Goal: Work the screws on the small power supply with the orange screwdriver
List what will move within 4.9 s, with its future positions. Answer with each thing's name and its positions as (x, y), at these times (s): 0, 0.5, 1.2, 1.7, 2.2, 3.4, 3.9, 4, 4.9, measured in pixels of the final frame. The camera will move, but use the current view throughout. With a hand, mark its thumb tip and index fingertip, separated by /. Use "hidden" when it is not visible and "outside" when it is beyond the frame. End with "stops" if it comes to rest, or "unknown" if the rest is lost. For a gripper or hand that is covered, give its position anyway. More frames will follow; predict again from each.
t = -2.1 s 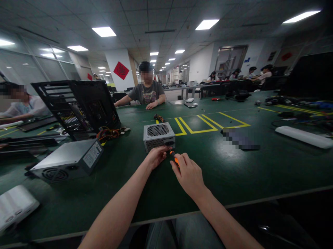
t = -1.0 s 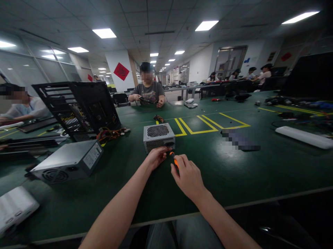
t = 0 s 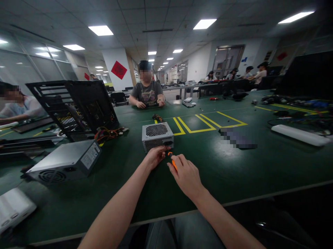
orange and black screwdriver: (171, 156) (172, 156) (172, 154) (171, 154) (182, 154) stops
right hand: (171, 164)/(171, 158) (173, 164)/(172, 158) (175, 163)/(171, 156) (176, 165)/(172, 160) (184, 160)/(183, 155) (184, 162)/(183, 156) stops

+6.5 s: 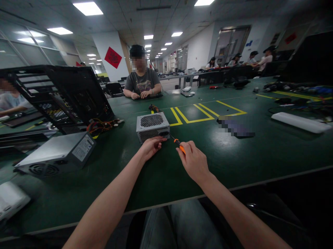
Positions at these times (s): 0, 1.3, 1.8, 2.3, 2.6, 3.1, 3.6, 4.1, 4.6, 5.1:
left hand: (161, 140)/(164, 137) (162, 140)/(164, 137) (162, 140)/(164, 137) (162, 140)/(164, 137) (162, 140)/(164, 137) (162, 140)/(164, 137) (162, 140)/(164, 137) (162, 140)/(164, 137) (162, 140)/(165, 137) (164, 135)/(164, 124)

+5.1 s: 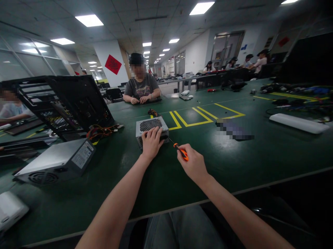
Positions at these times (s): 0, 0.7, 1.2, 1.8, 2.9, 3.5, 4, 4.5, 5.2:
right hand: (179, 152)/(179, 150) (177, 155)/(174, 155) (177, 154)/(175, 151) (176, 154)/(173, 151) (179, 152)/(176, 149) (179, 153)/(179, 151) (178, 154)/(176, 152) (177, 155)/(176, 152) (182, 154)/(179, 151)

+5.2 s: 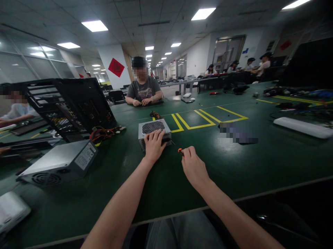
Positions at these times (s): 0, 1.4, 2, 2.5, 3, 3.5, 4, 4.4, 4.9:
right hand: (185, 157)/(182, 154) (182, 159)/(180, 154) (183, 158)/(180, 153) (181, 158)/(180, 153) (181, 157)/(181, 154) (182, 157)/(178, 153) (178, 150)/(177, 148) (182, 151)/(177, 145) (183, 154)/(179, 153)

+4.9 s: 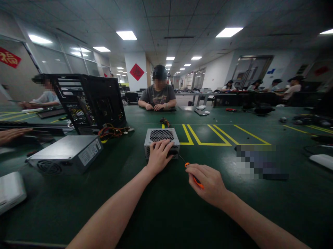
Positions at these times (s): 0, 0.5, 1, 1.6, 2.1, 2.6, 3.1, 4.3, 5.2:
right hand: (192, 175)/(187, 172) (187, 187)/(181, 182) (191, 178)/(188, 170) (185, 183)/(186, 177) (189, 182)/(182, 176) (187, 184)/(182, 178) (187, 180)/(185, 175) (188, 182)/(182, 176) (188, 179)/(185, 176)

